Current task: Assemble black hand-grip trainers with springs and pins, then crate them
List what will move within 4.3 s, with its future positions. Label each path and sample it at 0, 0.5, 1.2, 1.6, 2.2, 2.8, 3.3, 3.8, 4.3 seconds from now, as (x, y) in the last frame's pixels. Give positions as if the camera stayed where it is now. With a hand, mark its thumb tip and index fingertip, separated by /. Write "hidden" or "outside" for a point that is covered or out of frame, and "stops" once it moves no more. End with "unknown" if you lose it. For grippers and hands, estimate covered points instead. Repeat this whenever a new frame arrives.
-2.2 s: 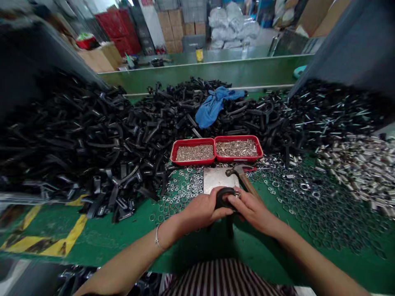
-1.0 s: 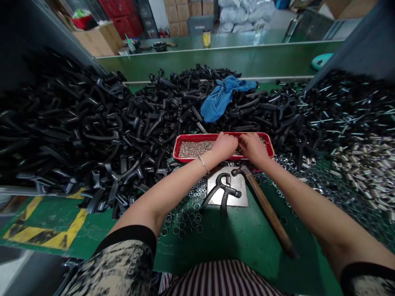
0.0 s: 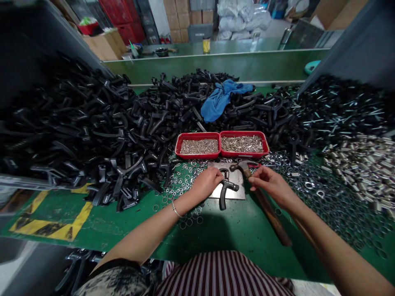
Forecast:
wooden-handled hammer: (264, 203) (264, 203) (264, 203) (258, 195) (254, 182) (277, 199) (281, 209) stops
red-handled tool: (254, 165) (254, 165) (254, 165) (254, 165) (254, 165) (254, 165) (254, 165) (258, 162) (240, 165)
left hand: (222, 176)/(221, 179) (225, 178)/(222, 180) (224, 177)/(221, 179) (224, 176)/(221, 178) (228, 194)/(226, 177) (226, 185)/(223, 167) (227, 192)/(223, 178) stops
right hand: (249, 178)/(255, 178) (239, 173)/(239, 173) (229, 168)/(227, 169) (249, 183)/(256, 185) (245, 176)/(244, 176) (263, 190)/(262, 191) (261, 173)/(259, 169) (259, 164)/(260, 164) (235, 169)/(236, 170)

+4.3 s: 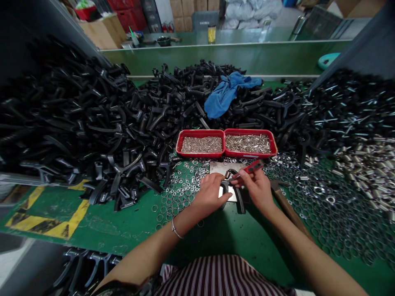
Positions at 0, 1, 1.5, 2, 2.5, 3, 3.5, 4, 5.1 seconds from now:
black hand-grip trainer: (235, 189) (233, 188) (226, 187) stops
wooden-handled hammer: (290, 212) (290, 212) (290, 212) (290, 212) (290, 212) (290, 212) (290, 212) (285, 206) (251, 194)
red-handled tool: (248, 169) (252, 158) (262, 164) (258, 165) (254, 166) (251, 167) stops
left hand: (230, 194)/(226, 179) (228, 191)/(225, 179) (196, 143)/(197, 144) (192, 143)/(192, 142) (192, 142)/(193, 143) (192, 142)/(192, 140) (193, 140)/(192, 141) (225, 180)/(221, 183) (196, 146)/(196, 146)
right hand: (241, 172)/(242, 172) (251, 161)/(246, 162) (255, 151)/(253, 152) (208, 145)/(208, 145) (229, 165)/(231, 167) (228, 184)/(228, 185) (242, 191)/(232, 183) (284, 210)/(285, 203) (248, 199)/(243, 192)

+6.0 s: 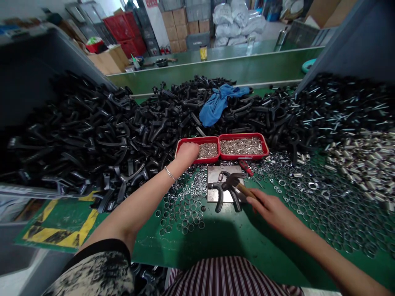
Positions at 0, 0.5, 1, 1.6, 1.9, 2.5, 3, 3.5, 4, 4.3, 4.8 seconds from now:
black hand-grip trainer: (225, 190) (225, 190) (225, 190) (226, 188) (228, 189) (225, 190) (180, 211) (134, 228) stops
wooden-handled hammer: (250, 195) (260, 201) (258, 199) (258, 187) (241, 179) (246, 183) (276, 196) (289, 215) stops
left hand: (195, 149)/(195, 151) (218, 162)/(220, 164) (222, 170)/(224, 171) (224, 177)/(223, 170) (224, 193)/(226, 186) (225, 193)/(218, 188) (173, 219)/(172, 214) (176, 236)/(171, 216) (188, 191)/(186, 179) (178, 182)/(174, 176) (170, 165)/(164, 155)
right hand: (249, 199)/(245, 197) (255, 199)/(252, 200) (253, 198)/(250, 197) (256, 188)/(250, 181) (239, 181)/(234, 177) (247, 189)/(239, 179) (273, 198)/(276, 196) (199, 239)/(185, 223) (190, 194)/(186, 179) (215, 204)/(208, 191) (333, 179)/(326, 174)

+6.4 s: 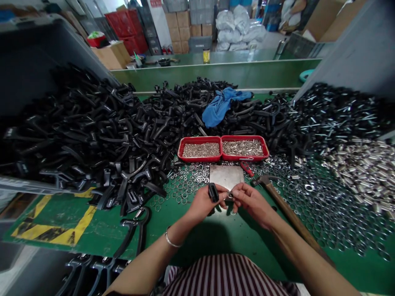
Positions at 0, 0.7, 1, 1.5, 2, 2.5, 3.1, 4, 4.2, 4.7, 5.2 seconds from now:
black grip handle with spring mount: (214, 194) (218, 200) (220, 201) (225, 192) (207, 193) (222, 186) (231, 193) (227, 190) (219, 185) (225, 194) (226, 185)
silver spring: (230, 197) (234, 196) (242, 192) (240, 190) (207, 172) (219, 176) (228, 186) (223, 170) (213, 165) (221, 171) (221, 173)
small metal ring: (233, 212) (233, 212) (233, 212) (233, 212) (233, 211) (229, 186) hidden hidden hidden hidden hidden
black-knobbed adjusting screw: hidden hidden hidden hidden hidden hidden hidden (309, 156) (323, 155) (239, 187) (235, 184)
left hand: (230, 196)/(229, 194) (235, 199)/(235, 199) (224, 207)/(228, 194) (232, 198)/(229, 187) (213, 179)/(213, 182) (227, 177)/(227, 180) (237, 187)/(235, 190) (234, 169)/(233, 176) (224, 165)/(223, 172) (232, 174)/(232, 179) (230, 176)/(228, 179)
right hand: (235, 191)/(234, 194) (239, 192)/(235, 195) (243, 193)/(242, 191) (239, 190)/(240, 188) (237, 215)/(235, 217) (232, 185)/(228, 185) (237, 190)/(230, 200) (315, 149)/(319, 156) (312, 159)/(312, 160) (242, 191)/(243, 188) (234, 185)/(235, 194)

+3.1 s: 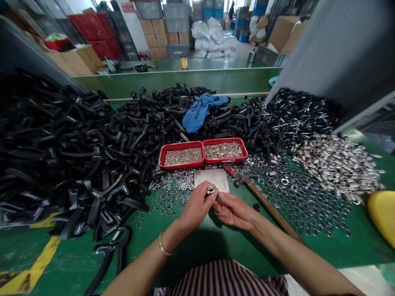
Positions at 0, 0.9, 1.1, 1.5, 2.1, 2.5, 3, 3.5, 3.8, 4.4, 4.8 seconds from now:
wooden-handled hammer: (270, 209) (270, 209) (270, 209) (270, 209) (270, 209) (270, 209) (270, 209) (270, 209) (270, 209) (264, 200) (273, 194)
black grip handle with spring mount: (214, 197) (211, 195) (203, 191) (208, 199) (208, 190) (210, 193) (210, 197) (213, 200) (210, 195) (206, 187) (206, 187)
silver spring: (210, 191) (205, 175) (194, 171) (202, 177) (202, 179) (201, 181) (202, 186) (209, 188) (212, 185) (217, 182) (217, 182)
black-knobbed adjusting screw: hidden (281, 154) (290, 152) (220, 191) (215, 189) (214, 191) (212, 195) (214, 201) hidden hidden hidden
left hand: (217, 192)/(217, 194) (214, 174)/(215, 180) (204, 171)/(205, 177) (211, 179)/(213, 184) (209, 181)/(209, 184) (207, 182)/(208, 184) (208, 185)/(208, 187) (213, 186)/(212, 188) (222, 179)/(217, 176) (214, 150)/(214, 152) (210, 170)/(209, 169)
right hand: (217, 194)/(212, 205) (284, 146)/(288, 152) (282, 156)/(283, 157) (223, 195)/(224, 192) (214, 190)/(216, 198) (213, 193)/(214, 201) (213, 195)/(213, 208) (215, 196)/(214, 213) (231, 206)/(228, 212) (259, 199)/(259, 195) (262, 189)/(265, 190)

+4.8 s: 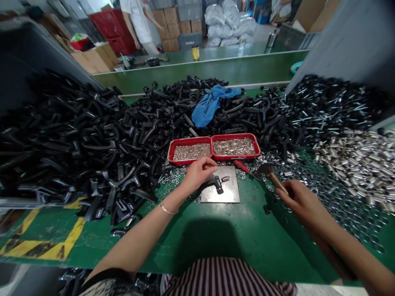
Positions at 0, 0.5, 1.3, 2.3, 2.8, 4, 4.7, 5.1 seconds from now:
wooden-handled hammer: (288, 197) (264, 205) (243, 190) (250, 178) stops
black grip handle with spring mount: (214, 183) (217, 183) (217, 184) (230, 208) (238, 208) (230, 205) (220, 195) (221, 193)
black hooked grip handle: hidden hidden hidden hidden (212, 115) (223, 181) (221, 178) (211, 185)
silver spring: (225, 179) hidden hidden (234, 195) (244, 190) (231, 181) (223, 180) (223, 180)
left hand: (219, 166)/(218, 166) (217, 173)/(214, 178) (223, 191)/(215, 168) (224, 119)/(228, 115) (206, 104)/(203, 101) (221, 180)/(223, 183) (223, 173)/(217, 176) (222, 144)/(221, 147)
right hand: (275, 190)/(279, 191) (255, 190)/(254, 195) (240, 188)/(238, 185) (233, 195)/(227, 200) (242, 191)/(238, 197) (230, 186)/(236, 196) (230, 164)/(230, 161) (226, 146)/(229, 147)

